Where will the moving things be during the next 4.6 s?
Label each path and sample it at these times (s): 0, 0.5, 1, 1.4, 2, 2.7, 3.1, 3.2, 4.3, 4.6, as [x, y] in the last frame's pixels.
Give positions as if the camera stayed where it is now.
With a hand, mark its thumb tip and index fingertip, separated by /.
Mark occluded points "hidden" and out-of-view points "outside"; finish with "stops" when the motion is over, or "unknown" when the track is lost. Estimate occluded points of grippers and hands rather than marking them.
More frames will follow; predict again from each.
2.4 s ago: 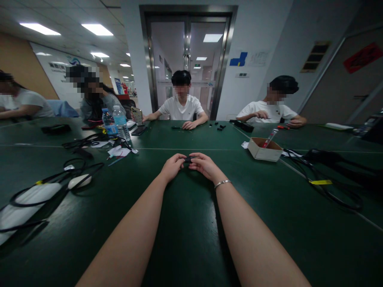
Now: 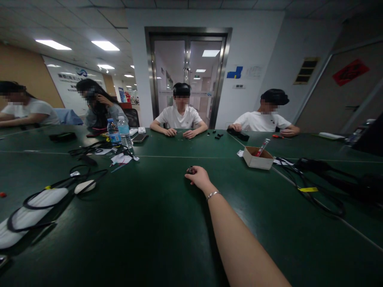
right hand: [185, 176]/[187, 172] [186, 177]/[187, 173] [183, 176]/[188, 174] [184, 176]/[187, 175] [188, 170]/[188, 167] [191, 170]/[189, 166] [190, 170]/[189, 166] stops

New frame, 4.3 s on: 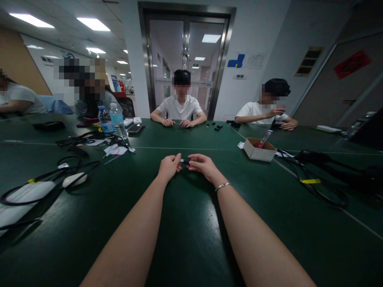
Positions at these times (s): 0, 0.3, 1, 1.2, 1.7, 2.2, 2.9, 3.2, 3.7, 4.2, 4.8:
left hand: [181, 154]/[180, 164] [181, 154]/[179, 166] [181, 154]/[179, 167] [181, 154]/[180, 166] [184, 156]/[181, 160] [182, 157]/[182, 158] [180, 157]/[180, 156] [182, 158]/[182, 157] stops

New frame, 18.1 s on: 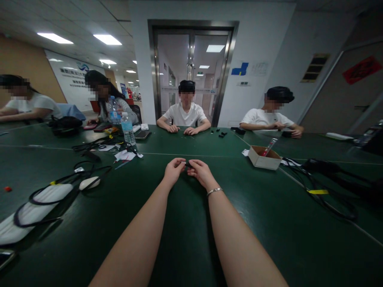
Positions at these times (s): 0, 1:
left hand: [186, 163]/[185, 161] [180, 159]/[181, 172]

